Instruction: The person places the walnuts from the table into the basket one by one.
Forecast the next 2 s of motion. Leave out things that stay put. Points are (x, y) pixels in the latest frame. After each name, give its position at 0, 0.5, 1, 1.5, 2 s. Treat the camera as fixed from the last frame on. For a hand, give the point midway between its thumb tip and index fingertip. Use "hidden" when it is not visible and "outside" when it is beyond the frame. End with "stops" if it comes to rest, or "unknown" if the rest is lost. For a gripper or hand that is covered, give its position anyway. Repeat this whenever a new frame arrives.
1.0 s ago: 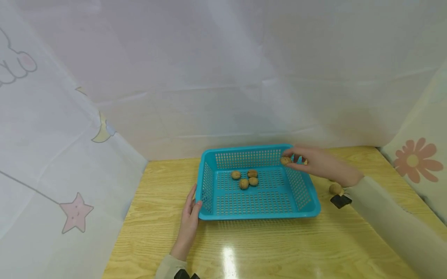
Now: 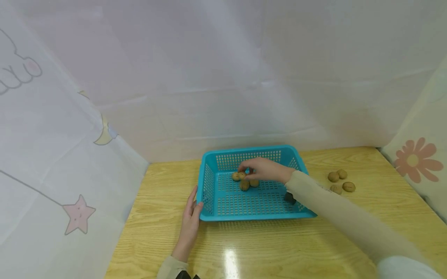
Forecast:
brown walnut: (241, 175) (231, 186) (227, 189) stops
right hand: (245, 178) (234, 189) (228, 192) (235, 183) (255, 173)

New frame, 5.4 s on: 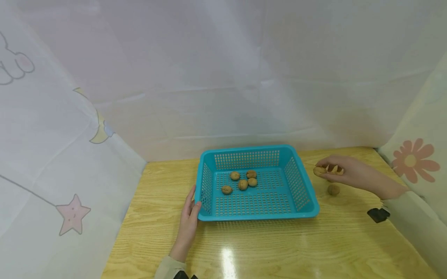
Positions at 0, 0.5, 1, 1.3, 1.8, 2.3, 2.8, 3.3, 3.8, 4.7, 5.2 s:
brown walnut: (319, 170) (295, 162) (265, 161) (257, 163) (262, 169) (261, 173) stops
right hand: (326, 173) (299, 164) (269, 163) (260, 166) (264, 171) (266, 169) (275, 161) (303, 164) (328, 183) (336, 190) (336, 191)

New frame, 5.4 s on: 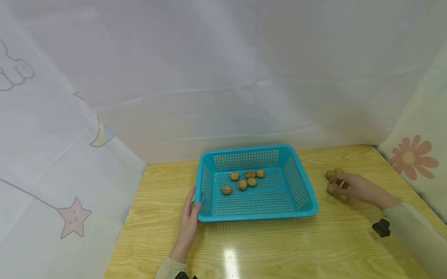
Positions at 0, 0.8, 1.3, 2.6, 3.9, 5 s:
brown walnut: (332, 188) (318, 171) (290, 164) (247, 189) stops
right hand: (336, 188) (322, 173) (294, 166) (249, 191) (268, 172) (333, 172)

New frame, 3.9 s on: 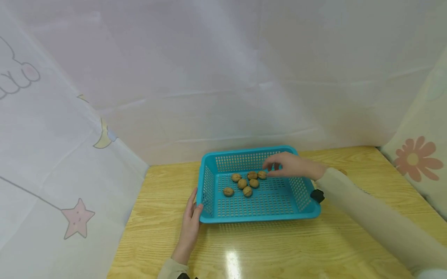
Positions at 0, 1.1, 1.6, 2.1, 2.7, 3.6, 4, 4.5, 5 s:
brown walnut: (333, 177) (333, 177) (333, 177) (332, 179) (330, 176) (307, 164) (286, 163) (268, 166) (261, 176)
right hand: (270, 174) (336, 173) (338, 177) (337, 180) (335, 177) (312, 166) (291, 166) (272, 168) (265, 177)

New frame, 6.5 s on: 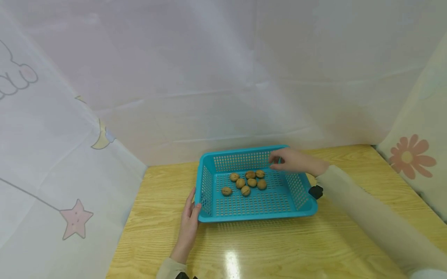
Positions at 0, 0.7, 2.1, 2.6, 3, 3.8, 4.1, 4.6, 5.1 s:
brown walnut: (338, 172) (338, 172) (336, 174) (328, 173) (314, 169) (274, 164) (260, 168) (253, 181) (254, 190)
right hand: (275, 167) (322, 165) (339, 174) (330, 175) (317, 171) (278, 168) (264, 170) (255, 182) (257, 192)

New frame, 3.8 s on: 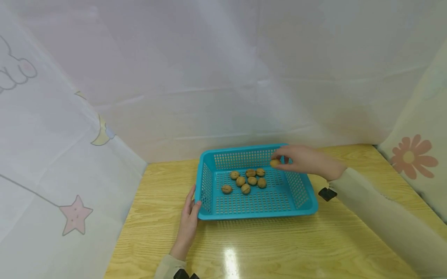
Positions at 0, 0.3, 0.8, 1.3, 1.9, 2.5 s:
brown walnut: (275, 163) (261, 166) (253, 179) (254, 189) stops
right hand: (278, 166) (265, 168) (256, 181) (257, 191) (261, 179) (298, 170)

